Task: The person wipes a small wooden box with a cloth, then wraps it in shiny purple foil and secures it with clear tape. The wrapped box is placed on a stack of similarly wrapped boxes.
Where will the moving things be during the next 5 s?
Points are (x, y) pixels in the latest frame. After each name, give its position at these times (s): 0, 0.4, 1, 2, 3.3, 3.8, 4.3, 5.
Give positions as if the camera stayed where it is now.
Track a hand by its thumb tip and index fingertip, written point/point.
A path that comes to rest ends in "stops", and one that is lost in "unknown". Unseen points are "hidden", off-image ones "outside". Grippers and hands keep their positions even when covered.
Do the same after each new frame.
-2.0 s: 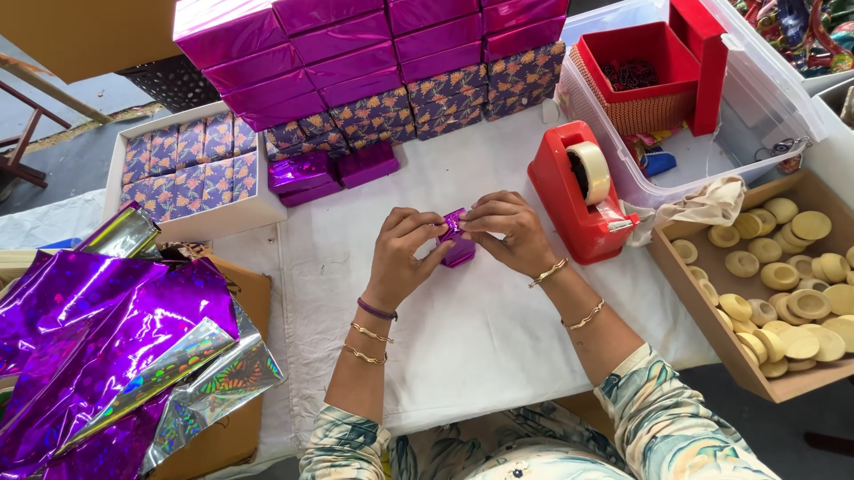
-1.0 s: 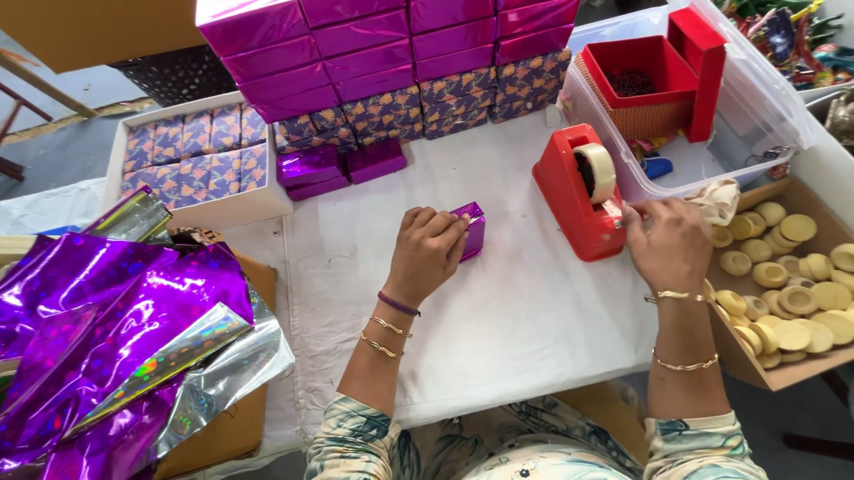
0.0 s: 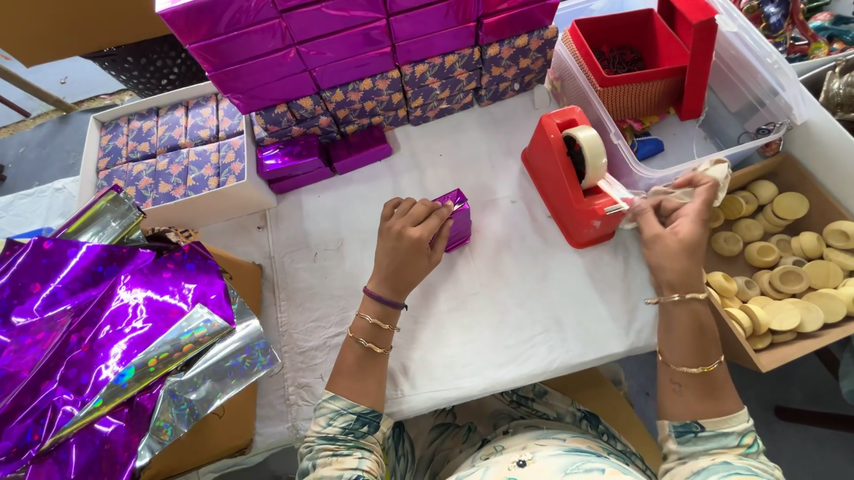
piece of clear tape: (617, 191) (617, 210) (627, 214) (455, 198) (464, 215) (469, 221) (499, 196) (482, 177)
left hand: (448, 221)/(450, 208) (450, 220)/(452, 207) (450, 222)/(450, 213) (451, 225)/(440, 200) (450, 226)/(452, 198) (451, 227)/(448, 197) (453, 226)/(438, 188) (441, 218)/(429, 178)
right hand: (633, 200)/(670, 186) (616, 219)/(651, 208) (622, 223)/(656, 223) (455, 191)/(477, 174) (468, 214)/(490, 208) (475, 219)/(498, 215) (472, 232)/(499, 213) (472, 221)/(459, 211)

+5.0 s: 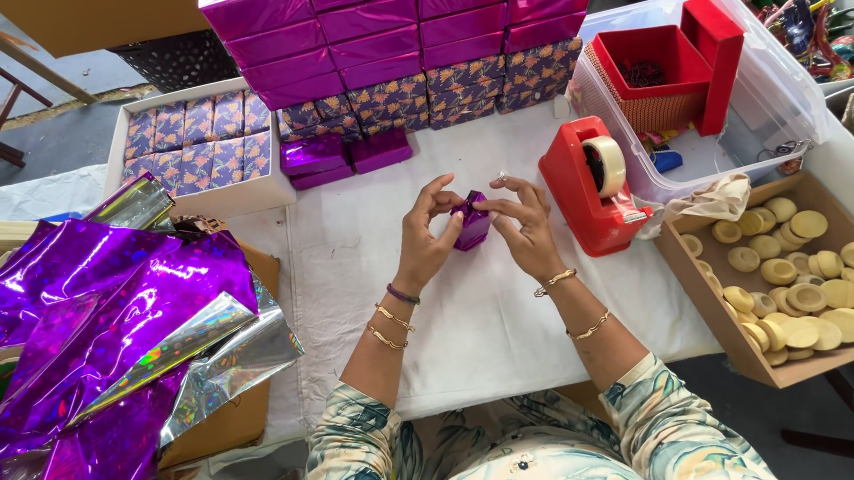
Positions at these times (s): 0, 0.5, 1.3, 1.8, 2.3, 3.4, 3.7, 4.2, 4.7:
piece of clear tape: (502, 176) (479, 178) (476, 184) (478, 178) (480, 173) (470, 181) stops
left hand: (461, 214)/(451, 174) (459, 215)/(462, 188) (454, 213)/(442, 187) (459, 212)/(445, 206) (464, 222)/(460, 215) (436, 211)/(438, 199) (430, 208)/(430, 195) (440, 212)/(439, 203) (447, 214)/(446, 198)
right hand: (490, 219)/(478, 208) (478, 216)/(471, 197) (470, 221)/(480, 195) (474, 213)/(473, 199) (477, 216)/(471, 203) (467, 223)/(477, 193) (467, 223)/(481, 194) (464, 227)/(474, 202) (474, 214)/(466, 214)

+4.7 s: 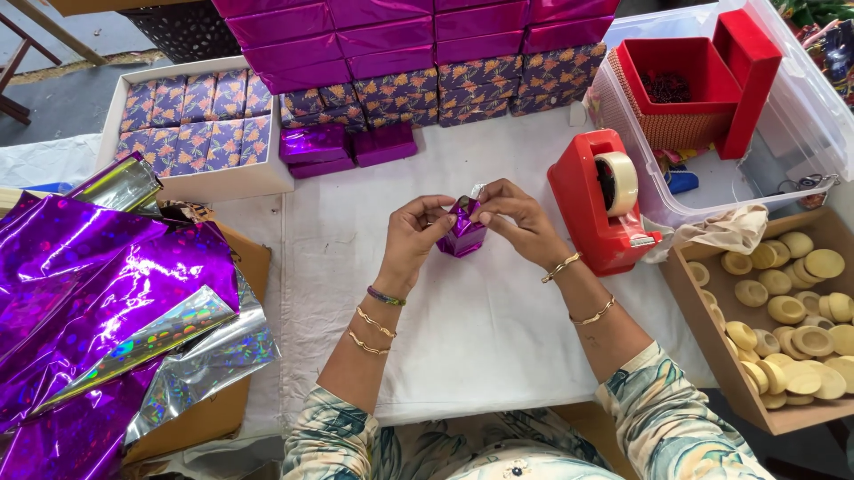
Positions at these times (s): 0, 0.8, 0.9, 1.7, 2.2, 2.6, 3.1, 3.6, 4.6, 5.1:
small box wrapped in purple foil: (463, 228) (470, 230) (471, 230) (469, 229) (467, 232) (465, 231) (464, 231) (463, 232) (470, 171) (453, 211)
piece of clear tape: (478, 189) (485, 173) (483, 186) (519, 201) (469, 197) (470, 209) hidden hidden hidden hidden
left hand: (453, 218)/(454, 201) (467, 239)/(462, 219) (466, 238)/(463, 223) (466, 234)/(467, 190) (467, 235)/(466, 192) (468, 237)/(465, 193) (464, 239)/(460, 191) (464, 236)/(457, 192) (427, 222)/(361, 159) (465, 237)/(455, 207)
right hand: (481, 220)/(473, 219) (476, 217)/(476, 208) (476, 217)/(477, 207) (515, 215)/(535, 206) (473, 195)/(488, 176) (475, 212)/(493, 188) (493, 206)/(493, 195) (469, 257)/(465, 209) (489, 204)/(507, 177) (460, 241)/(461, 211)

